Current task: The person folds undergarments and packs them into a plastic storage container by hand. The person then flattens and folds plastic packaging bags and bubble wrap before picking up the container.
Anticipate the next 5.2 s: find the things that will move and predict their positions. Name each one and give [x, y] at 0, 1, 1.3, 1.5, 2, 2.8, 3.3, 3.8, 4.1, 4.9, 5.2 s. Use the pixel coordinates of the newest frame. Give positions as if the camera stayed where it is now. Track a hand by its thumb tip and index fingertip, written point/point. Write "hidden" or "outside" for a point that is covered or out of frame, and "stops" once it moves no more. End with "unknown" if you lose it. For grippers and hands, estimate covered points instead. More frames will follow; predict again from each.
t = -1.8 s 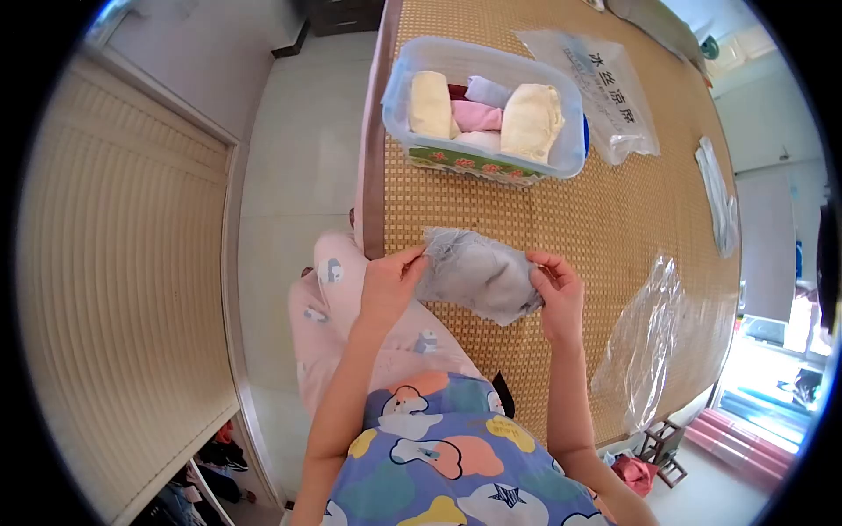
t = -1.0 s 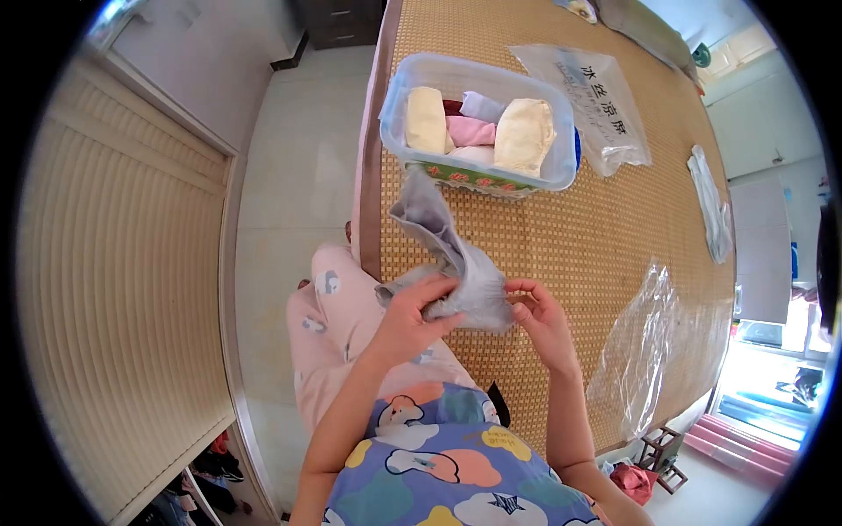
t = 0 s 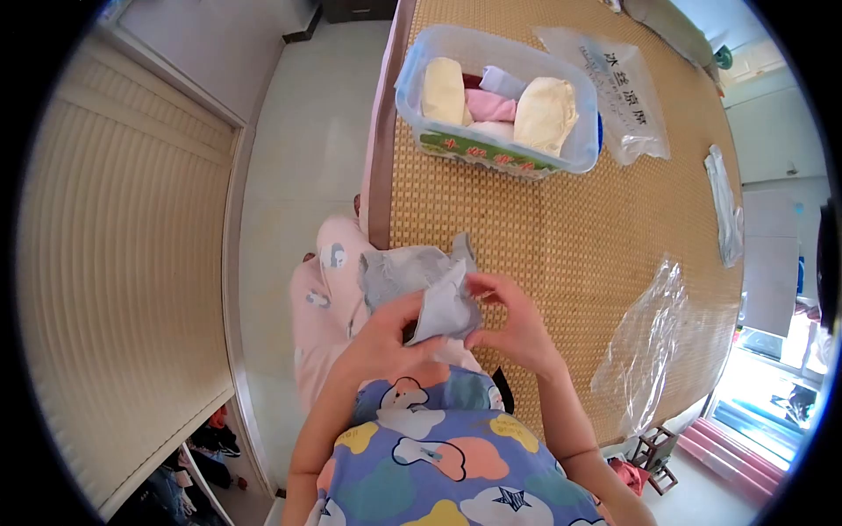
gray lace bra: [428, 287] [415, 307] [406, 267] [432, 272] [439, 275] [444, 269] [434, 259] [438, 261] [448, 263] [544, 245] [546, 262]
clear plastic storage container with clothes: [497, 104] [497, 104] [497, 104] [497, 104] [497, 104] [497, 104] [503, 82] stops
left hand: [443, 350]/[445, 312] [427, 349]/[423, 328] [242, 260]/[238, 241] [228, 260]/[225, 251] [382, 299]/[386, 278] [387, 262]/[377, 227] [380, 268]/[342, 229] [387, 262]/[347, 229] [388, 255]/[359, 229] [470, 247]/[444, 220] [465, 239]/[461, 222]
right hand: [464, 343]/[472, 280] [450, 357]/[457, 344] [599, 322]/[607, 324] [617, 310]/[620, 310] [566, 301]/[558, 285] [543, 164]/[544, 129] [537, 123]/[526, 107] [522, 258]/[541, 248] [495, 290]/[511, 275] [607, 265]/[611, 231] [633, 275]/[624, 232]

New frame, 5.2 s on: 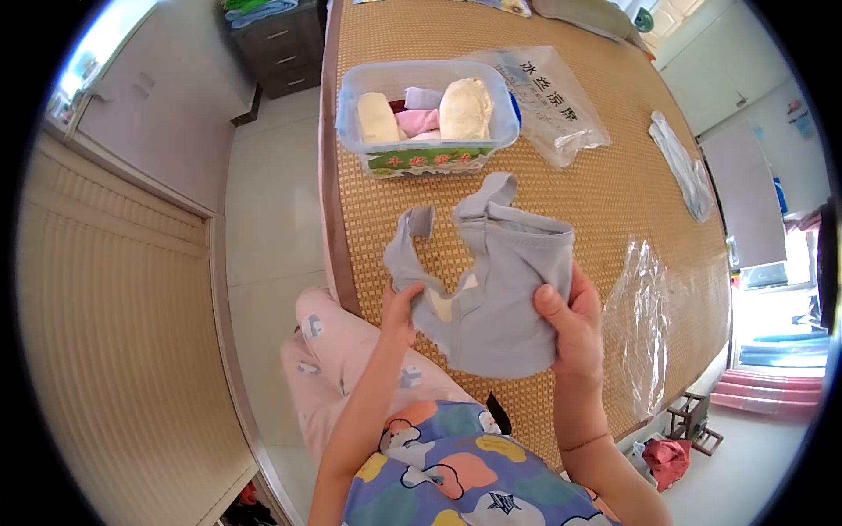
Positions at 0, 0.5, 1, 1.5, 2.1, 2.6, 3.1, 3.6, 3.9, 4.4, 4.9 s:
gray lace bra: [487, 289] [452, 280] [451, 287] [451, 288] [443, 292] [442, 291] [446, 297] [450, 291] [447, 291] [446, 297] [442, 296]
left hand: [420, 285]/[415, 270] [378, 296]/[393, 266] [444, 327]/[443, 291] [430, 305]/[439, 281] [408, 328]/[413, 310] [416, 330]/[425, 311] [427, 314]/[432, 296] [450, 317]/[449, 297] [441, 315]/[436, 306] [398, 316]/[401, 297] [405, 309]/[407, 284]
right hand: [539, 286]/[533, 246] [543, 291]/[552, 271] [475, 337]/[487, 301] [484, 336]/[486, 309] [473, 342]/[460, 320] [458, 335]/[450, 316] [512, 314]/[507, 290] [472, 322]/[468, 299] [456, 321]/[456, 312] [465, 313]/[469, 314] [482, 321]/[481, 311]

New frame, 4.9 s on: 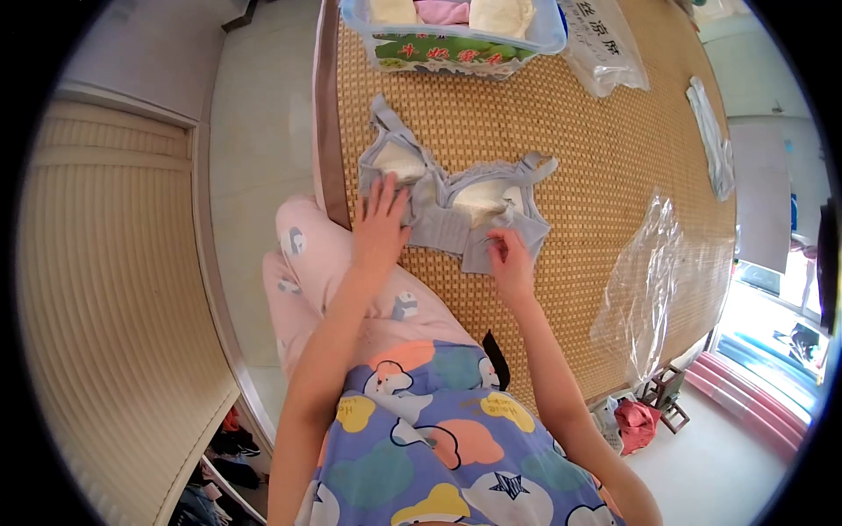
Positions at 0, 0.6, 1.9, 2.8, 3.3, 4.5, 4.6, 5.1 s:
gray lace bra: [450, 213] [442, 206] [435, 200] [425, 192] [434, 177] [431, 184] [429, 184] [437, 181]
left hand: [404, 225]/[409, 195] [385, 192]/[386, 173] [414, 231]/[435, 202] [410, 233]/[413, 203] [417, 212]/[423, 179] [448, 222]/[455, 193] [465, 227]/[474, 200] [467, 234]/[487, 203]
right hand: [492, 248]/[493, 236] [447, 218]/[450, 205] [505, 209]/[508, 193] [448, 186]/[451, 182] [455, 219]/[447, 205] [477, 228]/[466, 238] [472, 228]/[465, 234] [517, 202]/[539, 178]

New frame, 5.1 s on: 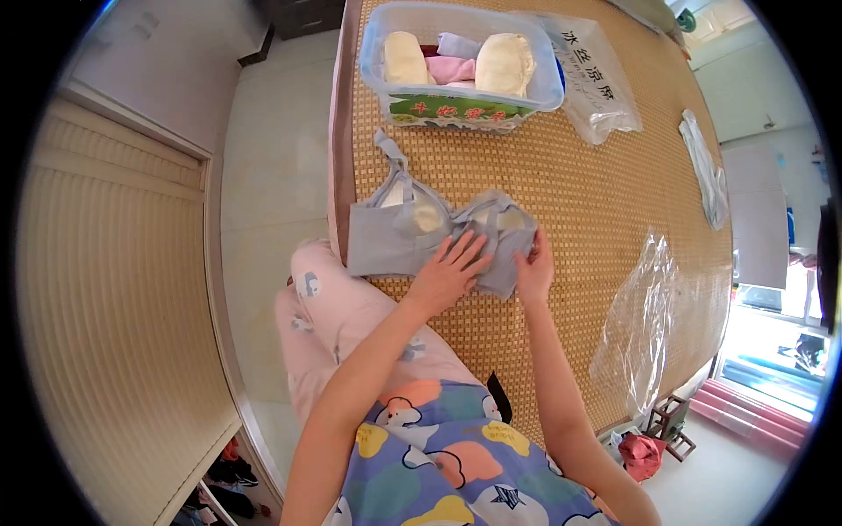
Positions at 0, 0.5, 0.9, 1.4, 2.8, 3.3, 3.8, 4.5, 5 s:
left hand: [472, 282]/[490, 253] [476, 233]/[468, 219] [478, 221]/[478, 218] [471, 253]/[483, 222] [396, 143]/[403, 140] [378, 148]/[383, 138] [376, 147]/[377, 128] [370, 148]/[377, 139] [396, 192]/[424, 181]
right hand: [518, 250]/[538, 227] [493, 231]/[502, 220] [492, 230]/[496, 223] [492, 224]/[492, 214] [406, 261]/[401, 227] stops

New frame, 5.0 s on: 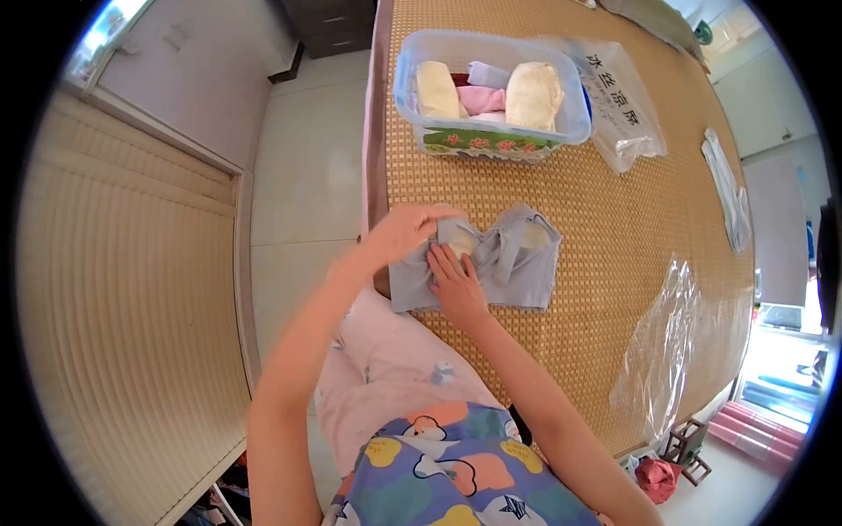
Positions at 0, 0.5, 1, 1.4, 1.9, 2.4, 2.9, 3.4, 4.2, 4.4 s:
gray lace bra: [476, 263] [473, 266] [472, 265] [438, 258] [422, 257] [423, 261] [422, 292] [417, 319] [414, 313] [394, 308]
left hand: [430, 225]/[457, 214] [436, 259]/[443, 236] [442, 273]/[428, 242] [426, 262]/[422, 244] [402, 266]/[395, 254] [405, 265]/[387, 255] [388, 297]/[402, 287] [377, 317]/[387, 297] [372, 310]/[404, 298] [352, 306]/[393, 286]
right hand: [434, 287]/[433, 258] [534, 290]/[548, 268] [531, 287]/[548, 270] [443, 303]/[453, 264] [413, 307]/[408, 277] [458, 277]/[468, 261] [465, 300]/[455, 295] [466, 288]/[453, 292] [463, 294]/[476, 262] [426, 364]/[414, 336]

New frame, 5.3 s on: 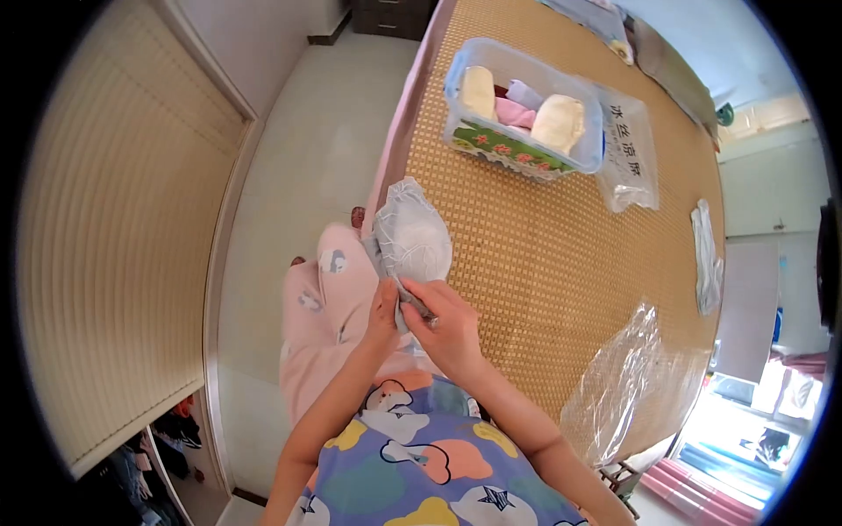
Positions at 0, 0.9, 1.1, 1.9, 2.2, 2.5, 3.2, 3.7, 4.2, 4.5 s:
gray lace bra: [413, 243] [431, 303] [454, 274] [441, 285] [408, 275] [390, 273] [386, 243] [401, 217] [450, 230] [521, 253]
clear plastic storage container with clothes: [521, 112] [521, 112] [521, 112] [521, 112] [521, 112] [524, 114] [488, 247] stops
left hand: [384, 279]/[411, 281] [390, 259]/[392, 236] [410, 269]/[400, 242] [441, 293]/[438, 270] [395, 273]/[397, 251] [369, 268]/[375, 248] [363, 246]/[364, 221] [388, 212]/[369, 194] [446, 231]/[437, 223] [514, 229]/[511, 225]
right hand: [407, 308]/[406, 283] [452, 291]/[450, 281] [480, 269]/[473, 268] [470, 268]/[467, 264] [513, 151]/[508, 153] [526, 129]/[520, 133] [489, 325]/[467, 319] [516, 289]/[525, 259] [517, 288]/[524, 261] [552, 295]/[555, 279]

